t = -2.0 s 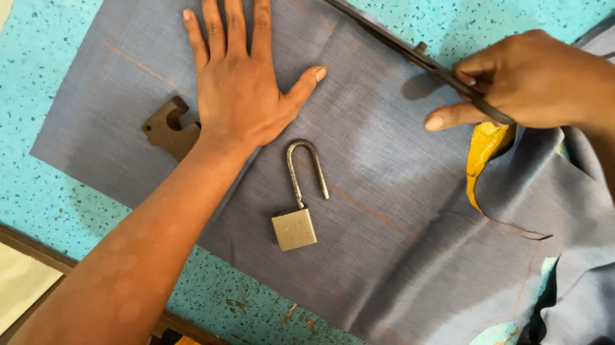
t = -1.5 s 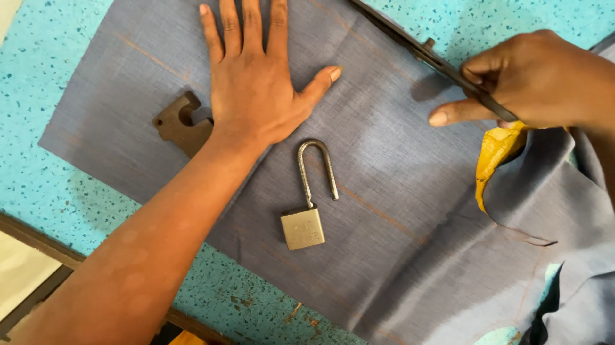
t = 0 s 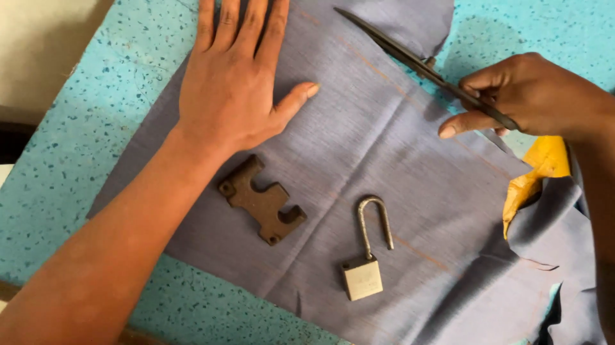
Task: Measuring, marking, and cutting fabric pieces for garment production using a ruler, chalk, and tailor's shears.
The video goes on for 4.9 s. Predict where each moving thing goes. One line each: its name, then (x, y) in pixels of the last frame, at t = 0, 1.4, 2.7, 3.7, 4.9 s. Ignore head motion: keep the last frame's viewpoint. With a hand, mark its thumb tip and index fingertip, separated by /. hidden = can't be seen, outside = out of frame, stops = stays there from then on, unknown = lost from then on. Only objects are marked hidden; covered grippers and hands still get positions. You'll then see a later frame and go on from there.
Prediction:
black tailor's shears: (425, 70) (386, 35) outside outside (92, 267)
marked grey fabric panel: (356, 182) (356, 182) (356, 182) (356, 182) (322, 217)
left hand: (319, 80)/outside (319, 80)/outside (318, 77)/outside (93, 127)/(78, 109) (86, 206)/(81, 221)
right hand: (441, 137)/(499, 119) (406, 106)/(464, 72) (373, 30)/(435, 45) outside outside/(31, 342)

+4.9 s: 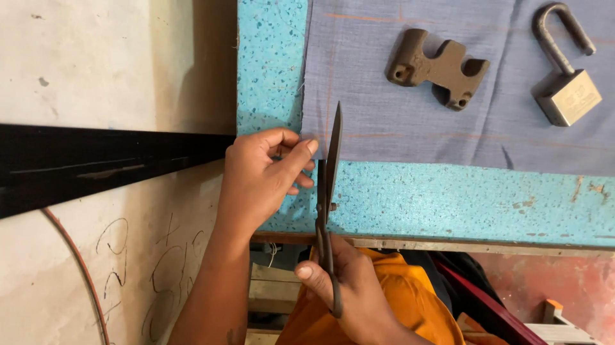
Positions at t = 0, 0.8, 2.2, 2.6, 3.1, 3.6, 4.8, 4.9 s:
black tailor's shears: (327, 203) (334, 174) (354, 60) (358, 18) outside outside outside outside
marked grey fabric panel: (480, 81) (489, 87) (515, 55) stops
left hand: (314, 144)/(312, 162) (317, 147)/(312, 164) (320, 148)/(317, 164) (325, 149)/(318, 166) (326, 150)/(319, 169) (326, 151)/(317, 172) outside outside
right hand: (300, 262)/(320, 271) (306, 229)/(320, 241) (326, 109)/(346, 146) (327, 61)/(360, 116) (326, 6)/(360, 72) outside/(362, 25) outside outside

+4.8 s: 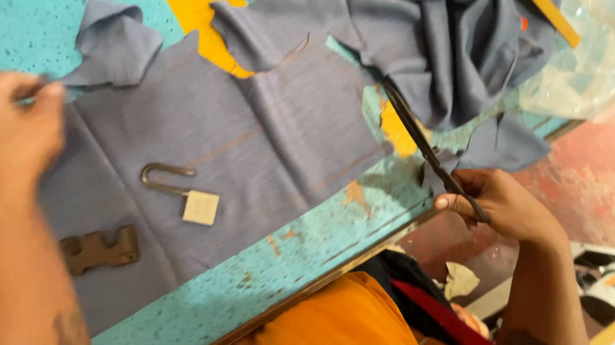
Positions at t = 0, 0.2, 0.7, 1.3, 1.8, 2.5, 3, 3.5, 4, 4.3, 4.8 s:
black tailor's shears: (430, 153) (447, 138) (470, 81) (449, 74) outside stops
small thread snips: hidden hidden hidden hidden hidden (461, 60) (410, 7) (333, 44) stops
large crumpled grey fabric: (442, 53) (442, 53) (432, 39) (416, 19) stops
small grey fabric offcut: (115, 46) (135, 19) hidden hidden hidden hidden hidden hidden hidden hidden hidden
left hand: (62, 107)/(48, 90) (168, 40)/(130, 24) unknown
right hand: (433, 205)/(462, 215) (453, 181)/(487, 184) (461, 130)/(501, 125) (453, 94)/(465, 87) (439, 77)/(448, 53) (484, 53)/(469, 7) (423, 11)/outside (344, 4)/(344, 23) (342, 10)/(336, 33) (347, 11)/(340, 33) (348, 4)/(335, 32)

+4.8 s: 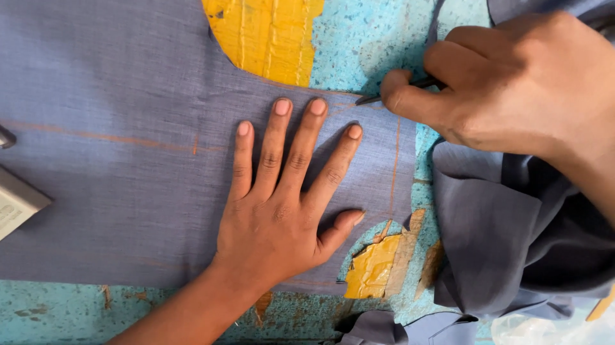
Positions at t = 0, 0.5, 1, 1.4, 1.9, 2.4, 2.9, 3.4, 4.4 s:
small thread snips: (382, 95) (399, 77) (388, 100) (379, 99) (377, 99) (375, 98) (476, 44) (419, 36) (321, 184)
left hand: (367, 209)/(357, 128) (364, 211)/(356, 128) (366, 207)/(357, 127) (365, 206)/(356, 125) (366, 207)/(356, 124) (366, 206)/(355, 126) (362, 206)/(355, 126) (366, 214)/(362, 133) outside
right hand: (462, 53)/(405, 78) (434, 38)/(427, 67) (458, 105)/(426, 108) (431, 97)/(406, 98) (426, 101)/(405, 96) (420, 93)/(407, 94) (486, 70)/(499, 63) (421, 65)/(442, 52) (321, 188)/(335, 153)

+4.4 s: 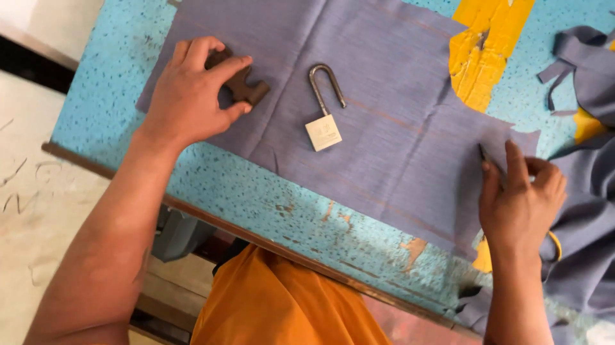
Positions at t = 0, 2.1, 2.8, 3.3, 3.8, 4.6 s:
black tailor's shears: outside outside outside outside outside (511, 223)
open metal padlock: (325, 113) (327, 138) (309, 145) stops
brown notched metal weight: (235, 79) (397, 143) stops
yellow ruler: hidden hidden (466, 163) (461, 154) (424, 136) (405, 128)
orange tailor's chalk: hidden outside outside hidden hidden (542, 210)
left hand: (246, 105)/(244, 59) (404, 202)/(414, 187) (427, 215)/(446, 178) (436, 199)/(449, 161) (436, 187)/(446, 146) (435, 191)/(442, 143)
right hand: (486, 162)/(502, 141) outside outside outside unknown

